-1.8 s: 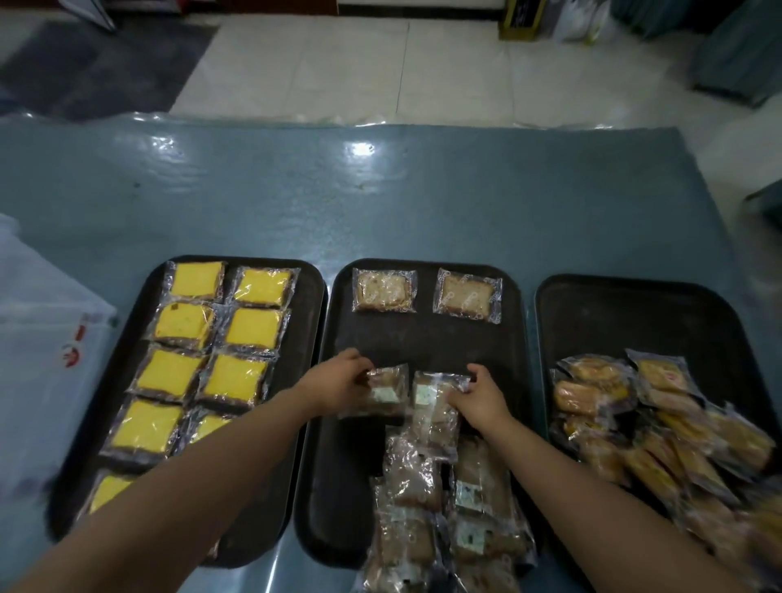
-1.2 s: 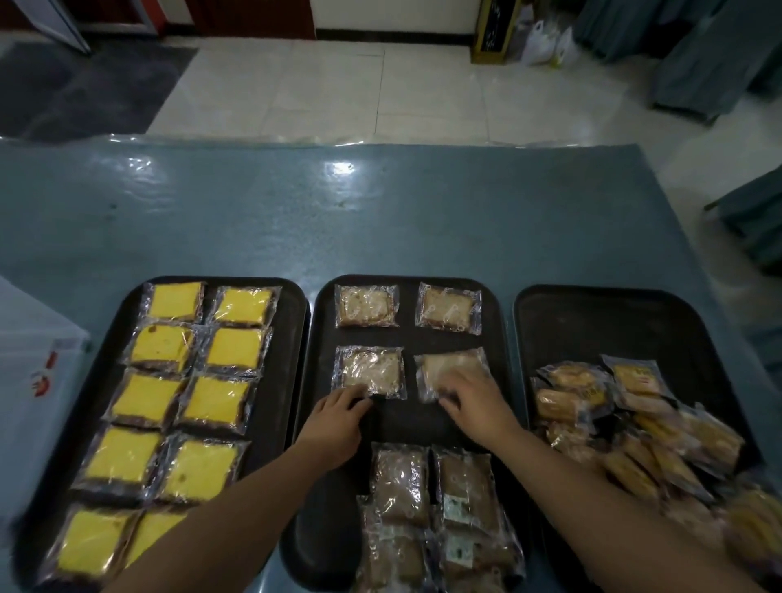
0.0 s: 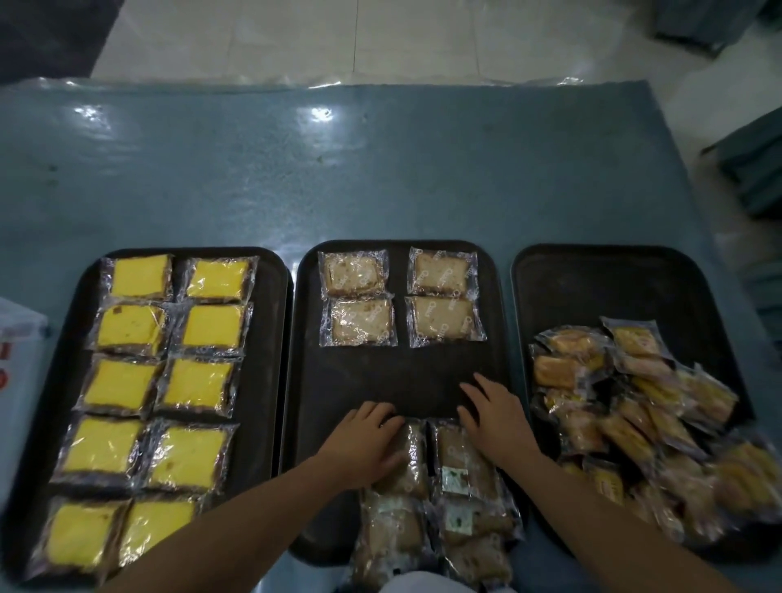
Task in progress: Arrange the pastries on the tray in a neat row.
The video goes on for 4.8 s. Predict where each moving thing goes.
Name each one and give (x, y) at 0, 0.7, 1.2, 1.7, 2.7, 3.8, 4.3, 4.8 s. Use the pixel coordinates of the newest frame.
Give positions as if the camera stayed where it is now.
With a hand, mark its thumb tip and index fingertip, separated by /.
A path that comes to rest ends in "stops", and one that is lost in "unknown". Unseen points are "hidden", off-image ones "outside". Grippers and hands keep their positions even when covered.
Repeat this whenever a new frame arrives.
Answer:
brown pastry in clear wrapper: (403, 457) (355, 421) (358, 402) (361, 382) (356, 373) stops
brown pastry in clear wrapper: (464, 462) (464, 418) (454, 386) (456, 366) stops
brown pastry in clear wrapper: (393, 522) (393, 522) (393, 522) (393, 522) (390, 500) (344, 437) stops
brown pastry in clear wrapper: (478, 517) (478, 517) (478, 517) (478, 517) (462, 513) (457, 441) stops
brown pastry in clear wrapper: (385, 566) (385, 566) (385, 566) (385, 566) (385, 566) (394, 551) (390, 544) (375, 548)
brown pastry in clear wrapper: (478, 560) (478, 560) (478, 560) (478, 560) (478, 560) (463, 520) (465, 520) (465, 506)
left hand: (403, 452)/(401, 414) (327, 403)/(317, 411) (331, 410)/(342, 393) (337, 415)/(360, 376) (378, 499)/(363, 473) (382, 544)/(367, 513) (377, 555)/(367, 548) (365, 579)/(375, 540)
right hand: (460, 409)/(465, 386) (468, 394)/(478, 374) (449, 433)/(443, 403) (448, 415)/(435, 379) (473, 538)/(456, 481) (479, 536)/(465, 496) (493, 538)/(494, 528) (518, 576)/(466, 541)

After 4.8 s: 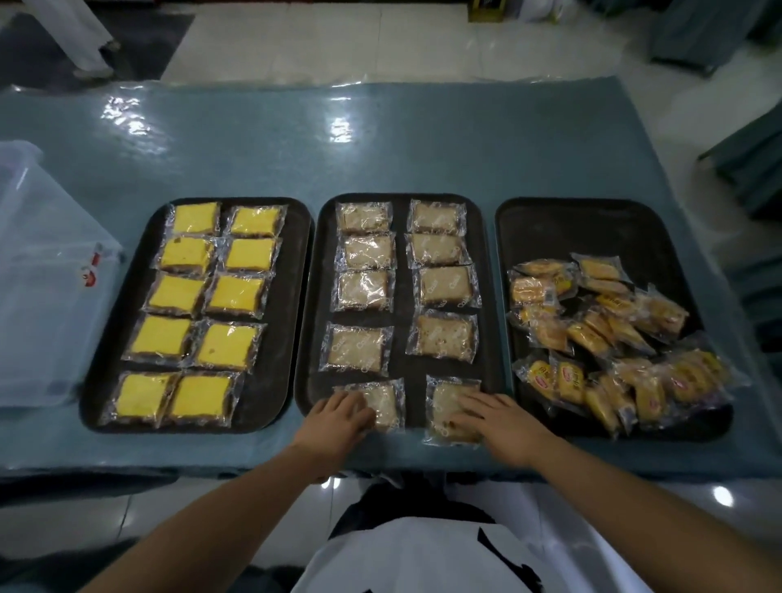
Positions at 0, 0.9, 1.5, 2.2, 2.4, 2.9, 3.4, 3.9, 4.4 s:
brown pastry in clear wrapper: (373, 405) (357, 369) stops
brown pastry in clear wrapper: (453, 408) (430, 396) (430, 396) (430, 396) (430, 396) (430, 396) hidden hidden hidden
small bun in yellow-label wrapper: (540, 268) (540, 268) (540, 268) (554, 264) (551, 260) (543, 243) (556, 240) (545, 232) (535, 218)
small bun in yellow-label wrapper: (599, 268) (599, 268) (599, 268) (595, 266) (594, 258) (595, 243) (603, 235) (603, 235) (583, 222)
left hand: (364, 429)/(374, 406) (393, 356)/(396, 348) (525, 296)/(521, 287) (562, 267)/(548, 262) (564, 261)/(551, 259) (538, 233)/(535, 225) (550, 233)/(550, 223) (541, 238)/(541, 221) (533, 225)/(531, 208)
right hand: (490, 438)/(448, 411) (481, 345)/(485, 348) (629, 293)/(636, 299) (604, 273)/(591, 262) (603, 266)/(593, 253) (601, 258)/(596, 235) (610, 244)/(611, 229) (605, 243)/(598, 231) (587, 235)/(583, 218)

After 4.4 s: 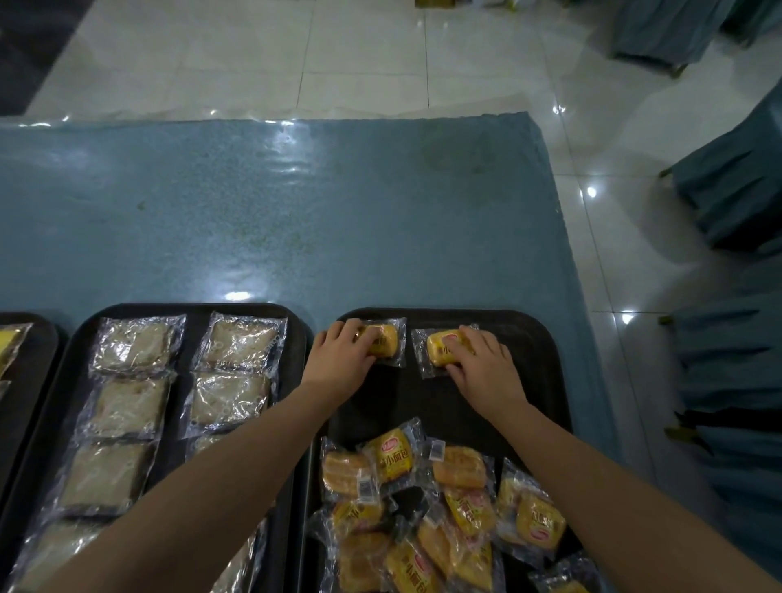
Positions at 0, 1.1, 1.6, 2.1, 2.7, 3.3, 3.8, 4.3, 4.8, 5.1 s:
small bun in yellow-label wrapper: (458, 467) (471, 464) (490, 458) (495, 447) (507, 422) (513, 367) (503, 344) stops
small bun in yellow-label wrapper: (511, 492) (511, 492) (511, 492) (511, 492) (511, 492) (511, 492) (511, 492) (511, 486) (515, 435) (514, 438)
small bun in yellow-label wrapper: (392, 454) (405, 458) (405, 466) (399, 462) (399, 462) (399, 462) (399, 462) (412, 454) (401, 462) (403, 459)
left hand: (374, 355)/(376, 326) (408, 460)/(401, 431) (413, 441)/(413, 400) (410, 427)/(406, 432) (421, 397)/(419, 399) (430, 378)/(446, 343) (436, 418)/(439, 404) (439, 466)/(446, 453) (393, 466)/(397, 453) (405, 468)/(404, 443)
right hand: (451, 367)/(449, 338) (468, 493)/(462, 437) (509, 513)/(499, 457) (558, 420)/(560, 432) (522, 429)/(522, 395) (520, 393)/(520, 366) (508, 380)/(507, 372) (527, 488)/(521, 462) (547, 434)/(542, 435) (541, 458)/(532, 424)

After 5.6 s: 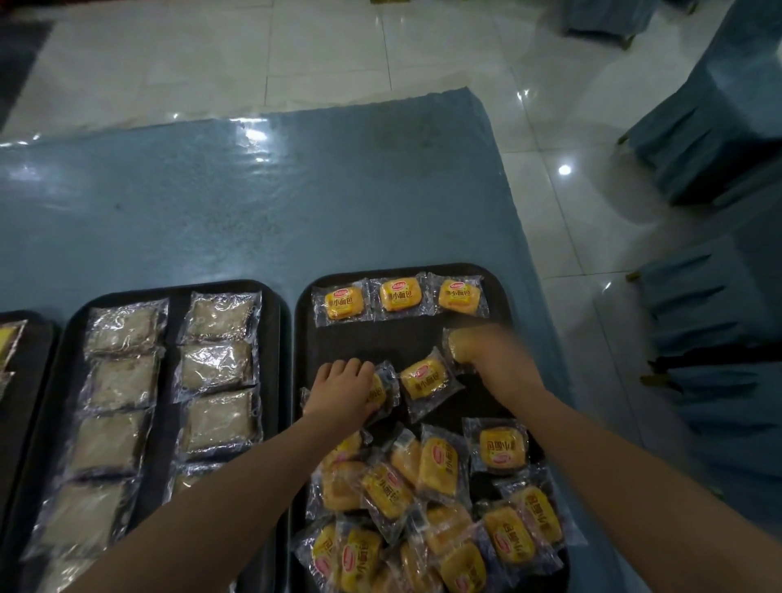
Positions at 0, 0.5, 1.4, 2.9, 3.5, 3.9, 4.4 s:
small bun in yellow-label wrapper: (462, 345) (467, 327) stops
small bun in yellow-label wrapper: (373, 390) (356, 370) (342, 343) (334, 343) stops
small bun in yellow-label wrapper: (424, 379) (424, 379) (402, 334) stops
small bun in yellow-label wrapper: (323, 412) (323, 412) (323, 412) (335, 388) stops
small bun in yellow-label wrapper: (501, 447) (501, 447) (501, 447) (500, 446) (477, 409) (479, 398) (476, 380)
small bun in yellow-label wrapper: (439, 466) (439, 466) (439, 466) (439, 466) (439, 466) (415, 422) (420, 425)
left hand: (379, 400)/(372, 364) (357, 380)/(349, 351) (331, 342)/(329, 328) (325, 412)/(335, 381) (367, 407)/(355, 427) (390, 411)/(383, 420) (417, 435)/(424, 412)
right hand: (477, 364)/(472, 340) (444, 357)/(435, 337) (411, 347)/(399, 324) (504, 454)/(493, 418) (488, 412)/(485, 387) (480, 418)/(478, 387) (476, 402)/(479, 377)

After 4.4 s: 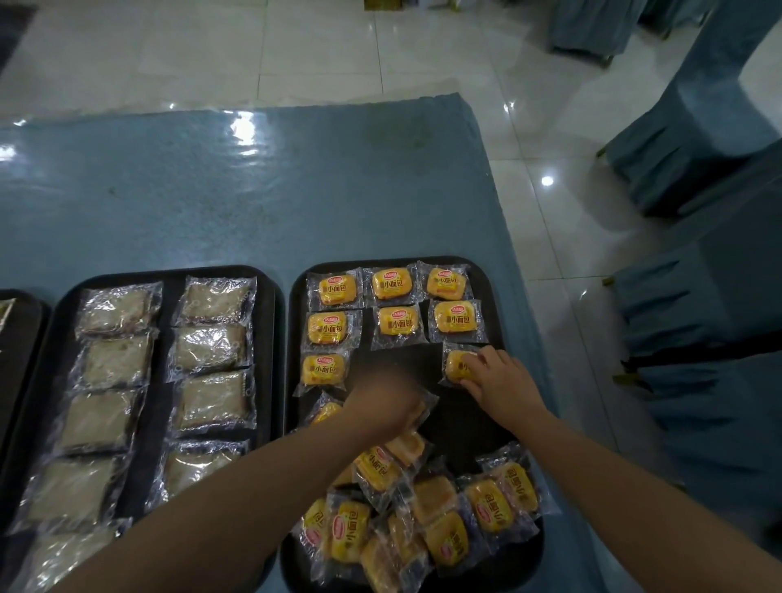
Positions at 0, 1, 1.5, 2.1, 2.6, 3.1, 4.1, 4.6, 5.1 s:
small bun in yellow-label wrapper: (409, 405) (399, 375) (395, 362) stops
small bun in yellow-label wrapper: (518, 487) (518, 487) (518, 487) (484, 424) (478, 429) (472, 413) stops
small bun in yellow-label wrapper: (490, 505) (490, 505) (490, 505) (490, 505) (490, 505) (490, 505) (480, 457) (485, 485) (485, 485)
small bun in yellow-label wrapper: (447, 538) (447, 538) (447, 538) (447, 538) (447, 538) (447, 538) (447, 538) (447, 538) (508, 534)
left hand: (406, 414)/(413, 394) (404, 399)/(395, 365) (406, 392)/(408, 376) (413, 430)/(404, 431) (396, 460)/(395, 418) (400, 468)/(397, 432) (410, 527)/(430, 488) (405, 520)/(427, 483) (426, 528)/(450, 492)
right hand: (462, 384)/(465, 362) (479, 394)/(484, 399) (525, 434)/(533, 443) (513, 440)/(508, 448) (494, 447)/(486, 418) (483, 467)/(485, 453) (501, 458)/(502, 465) (459, 527)/(463, 496) (539, 565)/(552, 557)

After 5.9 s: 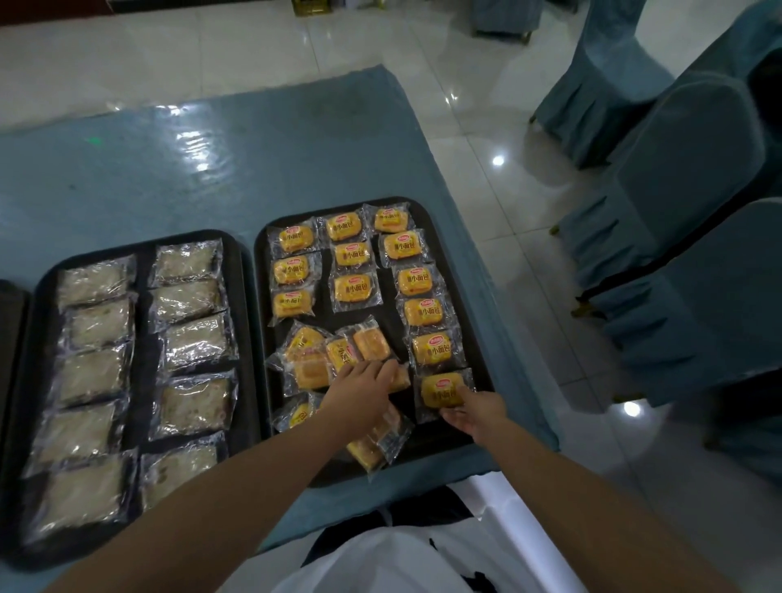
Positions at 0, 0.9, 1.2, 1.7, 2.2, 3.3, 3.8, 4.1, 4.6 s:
small bun in yellow-label wrapper: (393, 378) (416, 369) (425, 375) (455, 430) (445, 427) (444, 409) stops
small bun in yellow-label wrapper: (370, 344) (370, 344) (370, 344) (370, 344) (370, 344) (357, 348) (368, 359) (376, 367) (364, 342)
left hand: (386, 389)/(395, 355) (409, 371)/(405, 354) (417, 376)/(411, 365) (397, 396)/(399, 389) (400, 419)/(400, 396) (340, 378)/(339, 336) (336, 366)/(331, 339) (321, 370)/(328, 346) (340, 380)/(328, 351)
right hand: (455, 388)/(455, 400) (442, 368)/(446, 357) (436, 376)/(443, 366) (461, 408)/(452, 407) (461, 438)/(448, 415) (356, 357)/(370, 344) (387, 375)/(374, 352) (388, 383)/(378, 353) (368, 330)/(376, 325)

